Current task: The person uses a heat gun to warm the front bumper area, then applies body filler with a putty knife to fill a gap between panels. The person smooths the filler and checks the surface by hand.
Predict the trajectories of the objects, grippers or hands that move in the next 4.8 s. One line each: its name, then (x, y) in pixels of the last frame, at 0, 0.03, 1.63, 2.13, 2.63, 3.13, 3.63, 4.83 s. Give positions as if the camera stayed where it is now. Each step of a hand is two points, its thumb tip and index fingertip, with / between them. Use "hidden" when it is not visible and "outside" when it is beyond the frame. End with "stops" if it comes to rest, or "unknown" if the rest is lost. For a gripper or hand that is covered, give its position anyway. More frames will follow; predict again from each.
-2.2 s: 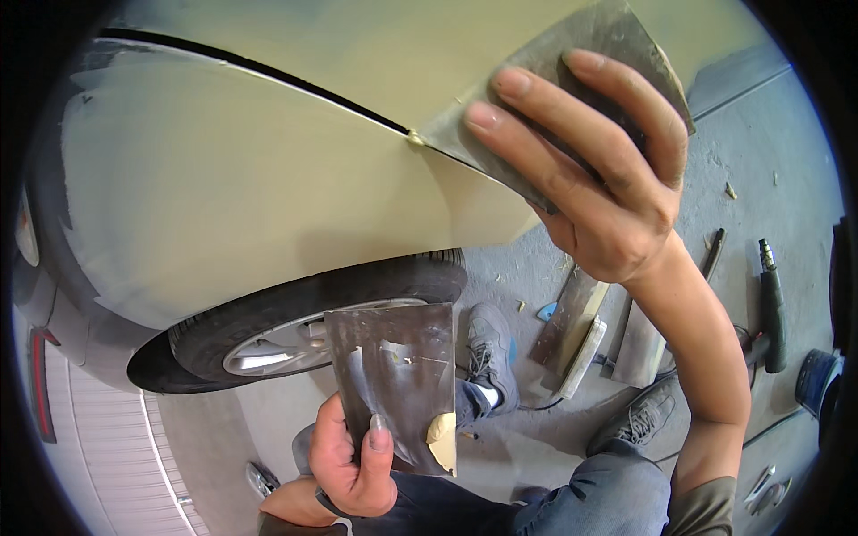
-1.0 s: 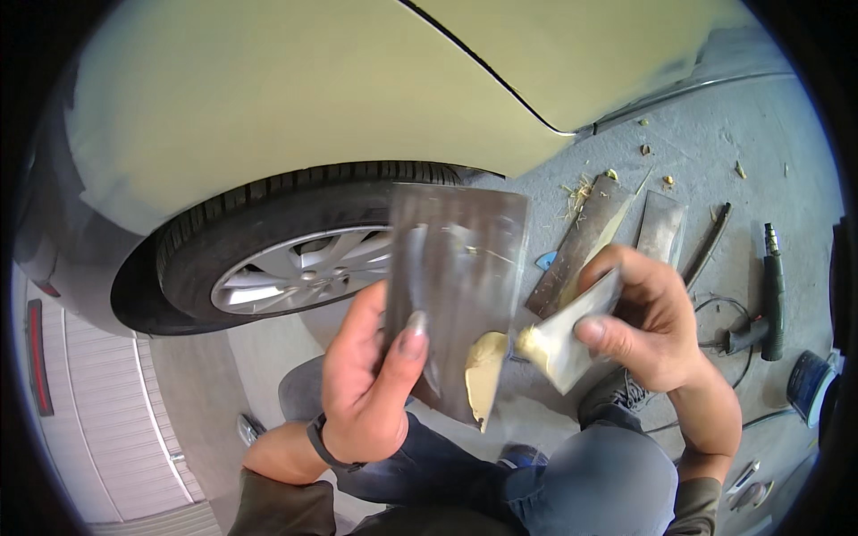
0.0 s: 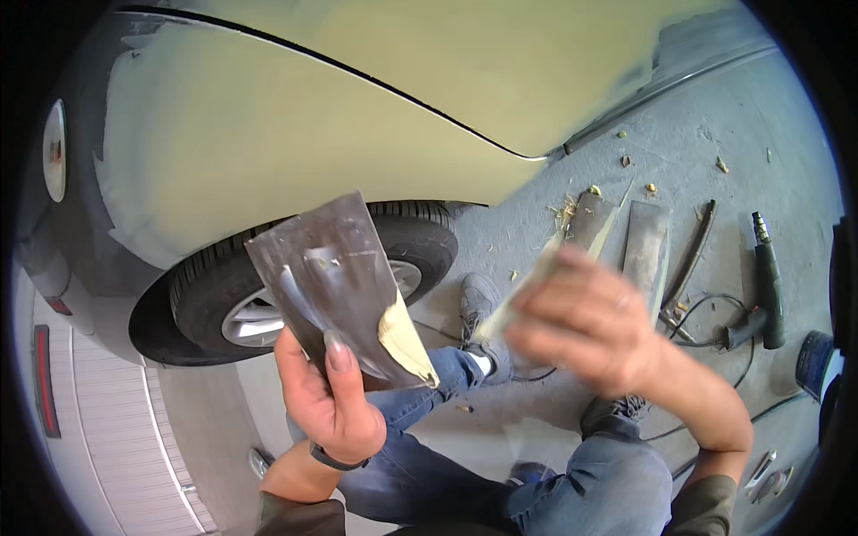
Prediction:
dark steel filler scraper: (342, 297) (349, 300) (374, 310) (373, 313) (383, 318) (388, 326) (395, 327) (384, 321)
silver-gray steel putty spreader: (530, 295) (548, 255) (566, 116) (570, 122) (497, 23) (578, 105) (480, 19) (533, 83)
left hand: (350, 354)/(334, 298) (341, 358)/(326, 300) (365, 376)/(354, 313) (359, 372)/(347, 307) (370, 374)/(356, 317) (377, 377)/(363, 327) (385, 373)/(364, 330) (371, 371)/(361, 320)
right hand: (539, 345)/(509, 320) (551, 315)/(523, 283) (539, 160)/(508, 138) (552, 166)/(519, 144) (491, 66)/(446, 19) (571, 156)/(533, 119) (485, 77)/(415, 26) (531, 132)/(481, 87)

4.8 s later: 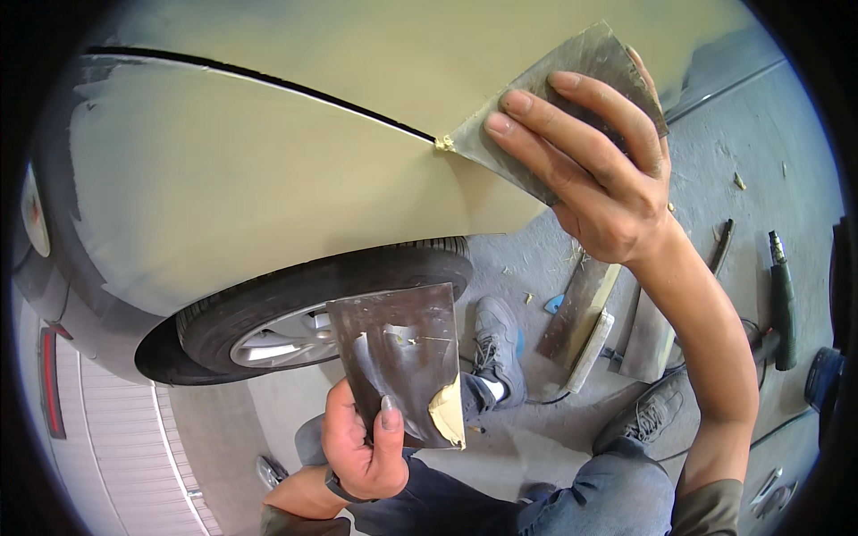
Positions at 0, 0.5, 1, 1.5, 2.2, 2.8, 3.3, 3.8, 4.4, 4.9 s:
dark steel filler scraper: (399, 366) (394, 362) (405, 373) (403, 377) (391, 365) (388, 363) (450, 366) (470, 371) (463, 360) (449, 383)
silver-gray steel putty spreader: (563, 114) (590, 148) (593, 108) (463, 10) (576, 133) (601, 156) (577, 374) (545, 396) (509, 399) outside
left hand: (386, 418)/(375, 364) (383, 417)/(373, 359) (394, 424)/(377, 371) (391, 417)/(373, 373) (377, 414)/(367, 364) (376, 415)/(367, 359) (422, 396)/(436, 350) (436, 381)/(463, 349) (426, 385)/(451, 353) (416, 393)/(444, 357)
right hand: (559, 168)/(506, 119) (577, 187)/(546, 162) (588, 173)/(546, 109) (486, 108)/(397, 28) (566, 172)/(527, 144) (582, 184)/(555, 167) (580, 384)/(580, 363) (569, 415)/(553, 393) (514, 442)/(476, 449) (468, 67)/outside

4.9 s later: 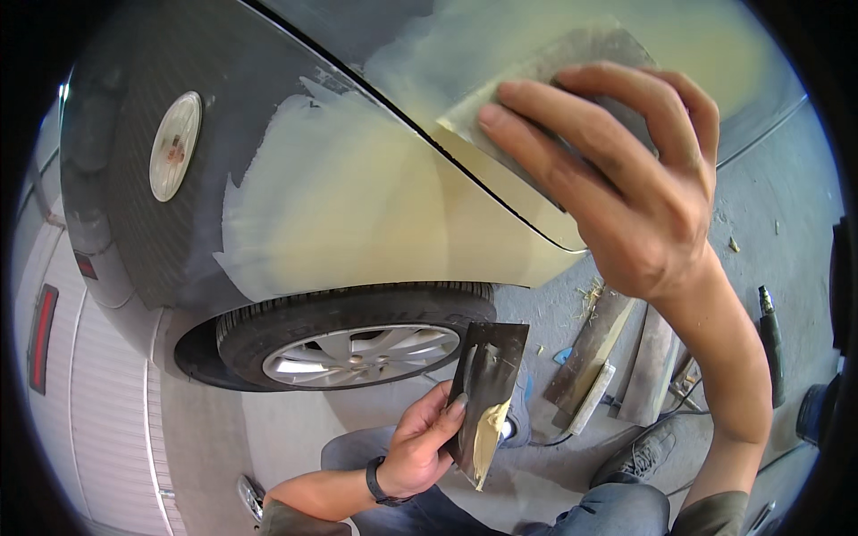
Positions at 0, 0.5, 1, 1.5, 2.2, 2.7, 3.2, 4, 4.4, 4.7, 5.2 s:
dark steel filler scraper: (484, 399) (479, 397) (469, 397) (456, 395) (452, 389) (453, 387) (487, 368) (483, 392) (467, 395) (475, 396) (495, 398)
silver-gray steel putty spreader: (563, 110) (559, 142) (581, 179) (595, 206) (606, 221) (618, 225) (527, 404) (555, 111) (620, 218) (623, 229) (572, 119)
left hand: (457, 404)/(481, 379) (449, 404)/(473, 376) (442, 396)/(460, 377) (435, 396)/(451, 372) (432, 392)/(454, 362) (433, 389)/(457, 365) (459, 401)/(486, 374) (456, 391)/(473, 364) (447, 397)/(464, 362) (452, 396)/(473, 363) (463, 406)/(488, 378)
right hand: (553, 174)/(519, 121) (544, 200)/(512, 155) (562, 230)/(540, 203) (581, 248)/(560, 224) (587, 256)/(574, 240) (601, 260)/(587, 241) (521, 437)/(496, 433) (596, 155)/(560, 112) (610, 249)/(582, 229) (621, 258)/(595, 239) (548, 156)/(506, 115)

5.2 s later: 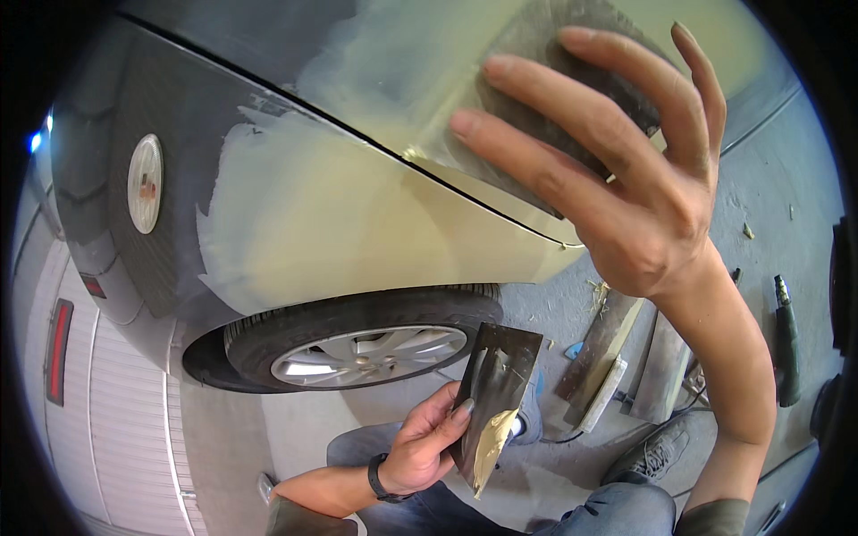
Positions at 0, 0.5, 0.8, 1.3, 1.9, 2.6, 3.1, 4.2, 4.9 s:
dark steel filler scraper: (493, 402) (485, 410) (476, 406) (464, 406) (459, 399) (481, 382) (486, 408) (460, 435) (451, 429)
silver-gray steel putty spreader: (543, 107) (531, 142) (571, 177) (597, 198) (614, 215) (543, 389) (583, 426) (446, 158) (568, 255)
left hand: (460, 410)/(487, 381) (452, 413)/(477, 385) (448, 408)/(469, 379) (439, 410)/(458, 375) (437, 402)/(456, 371) (454, 400)/(466, 364) (454, 412)/(479, 380) (417, 441)/(450, 402) (402, 433)/(432, 395)
right hand: (523, 151)/(462, 112) (533, 193)/(489, 155) (569, 227)/(527, 187) (593, 237)/(561, 212) (607, 246)/(579, 229) (539, 431)/(523, 404) (595, 428)/(598, 399) (470, 155)/(462, 117) (582, 271)/(569, 252)

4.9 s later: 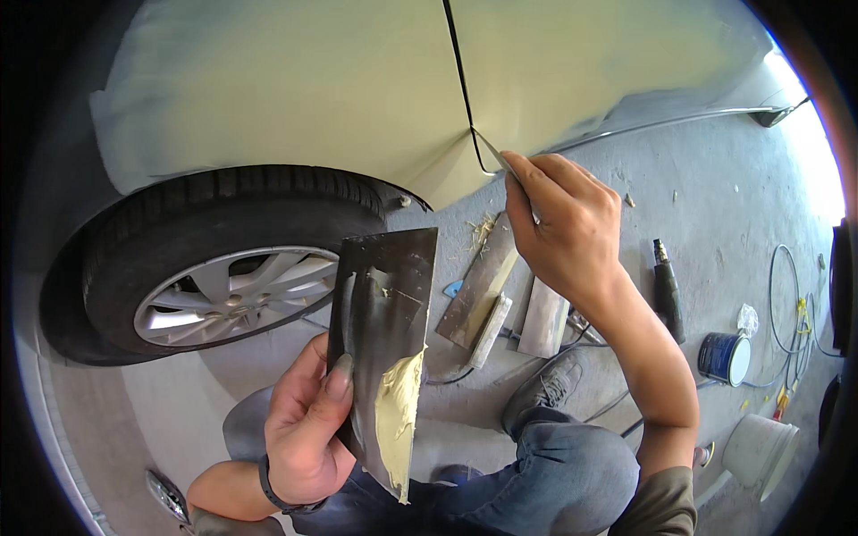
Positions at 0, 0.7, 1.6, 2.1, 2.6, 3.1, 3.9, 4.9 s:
dark steel filler scraper: (382, 355) (369, 340) (413, 364) (361, 404) (373, 340) (339, 338) (348, 353) (353, 364)
silver-gray steel putty spreader: (507, 163) (530, 218) (487, 457) (460, 383) (483, 294) (430, 310) (469, 236) (466, 230)
left hand: (326, 367)/(347, 318) (325, 354)/(342, 304) (376, 379)/(395, 336) (321, 407)/(342, 369) (349, 345)/(349, 315) (301, 345)/(317, 320) (323, 356)/(333, 323) (329, 366)/(338, 335)
right hand: (518, 181)/(510, 160) (526, 217)/(519, 202) (508, 451)/(504, 403) (492, 401)/(450, 393) (497, 303)/(478, 292) (446, 304)/(441, 284) (492, 228)/(473, 219) (488, 220)/(469, 212)

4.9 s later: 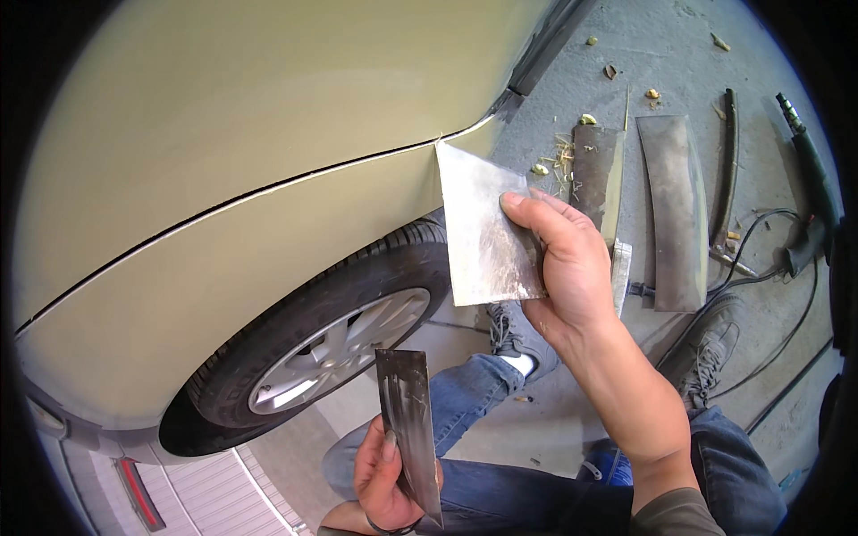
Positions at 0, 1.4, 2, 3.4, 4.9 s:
dark steel filler scraper: (409, 429) (364, 446) (365, 445) (373, 449) outside
silver-gray steel putty spreader: (488, 228) (458, 194) (447, 194) (367, 229) outside
left hand: (376, 443)/(392, 400) (335, 453)/(355, 417) (337, 455)/(359, 421) (346, 460)/(369, 431) outside
right hand: (510, 198)/(484, 194) (473, 176)/(493, 160) (457, 173)/(484, 160) (360, 223)/(425, 145) outside

